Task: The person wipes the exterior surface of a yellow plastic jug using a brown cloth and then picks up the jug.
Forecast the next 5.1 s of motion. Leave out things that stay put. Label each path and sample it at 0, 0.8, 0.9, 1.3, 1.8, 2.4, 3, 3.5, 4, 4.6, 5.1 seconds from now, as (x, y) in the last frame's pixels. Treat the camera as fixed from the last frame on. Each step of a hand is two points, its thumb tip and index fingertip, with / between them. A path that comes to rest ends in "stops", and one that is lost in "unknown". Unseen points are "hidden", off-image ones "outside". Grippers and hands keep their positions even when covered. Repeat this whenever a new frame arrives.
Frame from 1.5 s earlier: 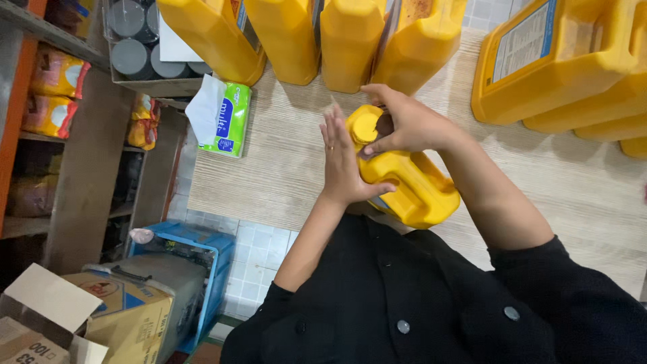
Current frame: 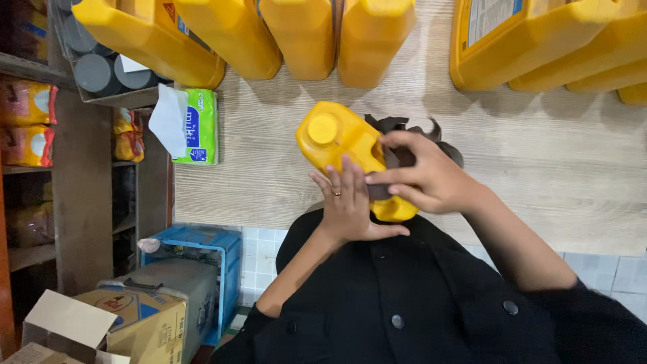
yellow plastic jug: (354, 157) (360, 158) (360, 158) (361, 156) (360, 158) (355, 162) (357, 170) (357, 162) (356, 162) (360, 161) (363, 161)
dark brown cloth: (409, 152) (363, 119) (353, 112) (363, 124) (357, 130) (395, 86) (385, 96) (356, 122) (355, 115) (325, 109) (329, 119)
left hand: (409, 233)/(361, 165) (421, 215)/(398, 160) (424, 214)/(399, 160) (422, 211)/(402, 159) (422, 213)/(404, 160) (422, 215)/(400, 179) (420, 211)/(401, 168) (421, 214)/(407, 163) stops
right hand: (394, 188)/(368, 180) (339, 119)/(334, 110) (329, 108)/(321, 89) (343, 125)/(341, 114) (364, 131)/(343, 135) (353, 149)/(358, 134) (305, 154)/(306, 143) (347, 133)/(332, 120) (315, 104)/(301, 109) (304, 110)/(310, 122) (298, 107)/(295, 111)

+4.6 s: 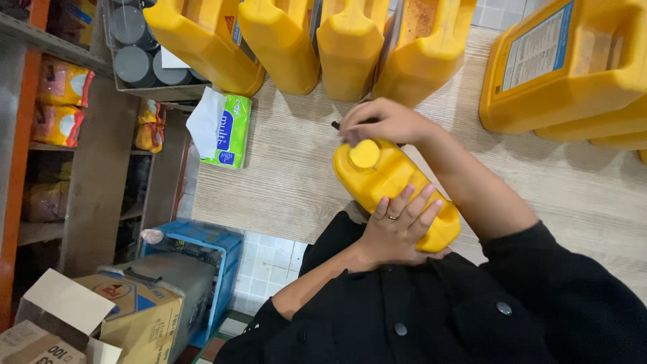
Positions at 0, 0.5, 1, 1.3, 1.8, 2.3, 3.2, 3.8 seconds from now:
yellow plastic jug: (394, 190) (397, 191) (396, 187) (398, 188) (402, 190) (404, 193) (398, 196) (410, 187)
dark brown cloth: (356, 131) (359, 142) (410, 147) (422, 160) (436, 174) (444, 176) (454, 182) (454, 182)
left hand: (447, 251)/(445, 202) (449, 248)/(443, 201) (446, 248)/(443, 199) (446, 252)/(439, 198) (447, 257)/(437, 196) (438, 259)/(439, 198) (356, 205)/(339, 129) (364, 198)/(363, 117)
right hand: (348, 135)/(352, 147) (345, 132)/(340, 135) (435, 194)/(417, 174) (466, 205)/(463, 185) (447, 241)/(466, 221) (454, 238)/(460, 228) (389, 241)/(475, 232) (406, 231)/(495, 199)

